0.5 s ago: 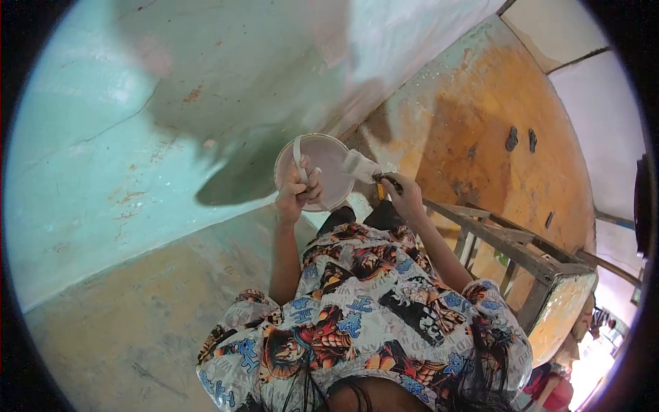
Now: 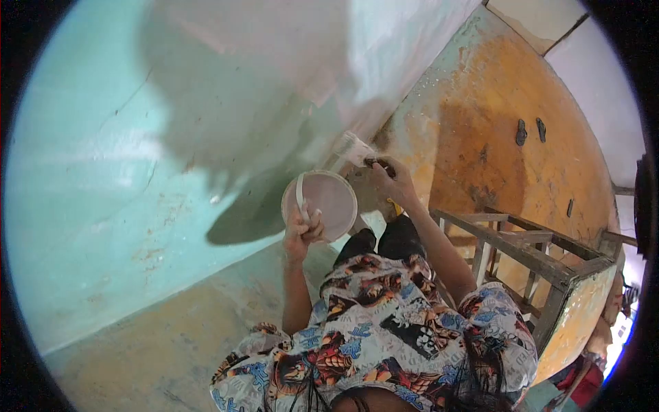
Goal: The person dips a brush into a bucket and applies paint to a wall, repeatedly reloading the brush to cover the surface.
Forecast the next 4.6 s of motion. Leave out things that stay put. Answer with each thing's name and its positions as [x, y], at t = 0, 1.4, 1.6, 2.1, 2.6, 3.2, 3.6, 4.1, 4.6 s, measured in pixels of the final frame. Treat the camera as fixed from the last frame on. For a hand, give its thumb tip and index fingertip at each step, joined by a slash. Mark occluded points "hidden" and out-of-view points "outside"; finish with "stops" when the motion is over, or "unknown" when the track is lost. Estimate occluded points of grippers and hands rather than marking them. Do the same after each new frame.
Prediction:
white paint bucket: [320, 206] [331, 208] [331, 206] [341, 205] [339, 205] [343, 201] [341, 206] [339, 206] [350, 205]
wide paintbrush: [362, 154] [309, 145] [307, 145] [313, 150] [328, 165] [333, 179] [341, 177] [337, 157] [304, 121]
left hand: [306, 226]/[309, 205] [328, 235]/[326, 224] [329, 231]/[325, 223] [332, 232]/[330, 224] [330, 232]/[326, 228] [332, 231]/[328, 228] [332, 230]/[325, 234] [337, 229]/[329, 227] [334, 236]/[333, 229]
right hand: [377, 167]/[376, 163] [325, 154]/[325, 150] [324, 154]/[324, 150] [328, 158]/[328, 154] [338, 171]/[339, 169] [341, 185]/[344, 188] [346, 183]/[351, 188] [345, 171]/[348, 171] [332, 160]/[327, 144]

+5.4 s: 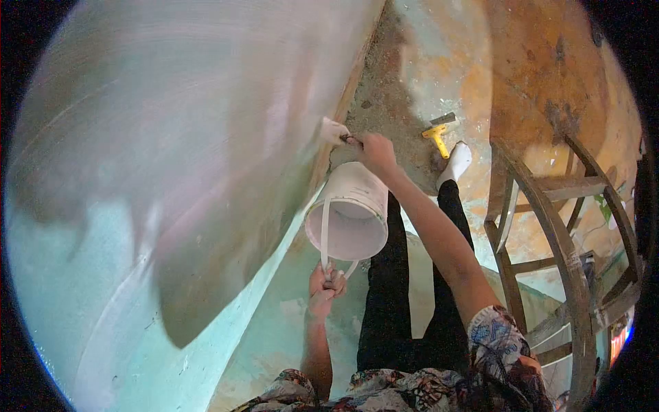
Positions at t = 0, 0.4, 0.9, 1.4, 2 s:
white paint bucket: [348, 213] [343, 223] [339, 236] [343, 255] [333, 251]
wide paintbrush: [339, 134] [330, 129] [154, 394] [251, 181] [357, 128]
left hand: [333, 290]/[330, 268] [332, 297]/[328, 274] [322, 318]/[320, 298] [332, 321]/[329, 297] [328, 320]/[327, 292]
right hand: [352, 140]/[359, 142] [346, 146]/[352, 148] outside/[213, 411] [297, 192]/[287, 178] [383, 146]/[386, 133]

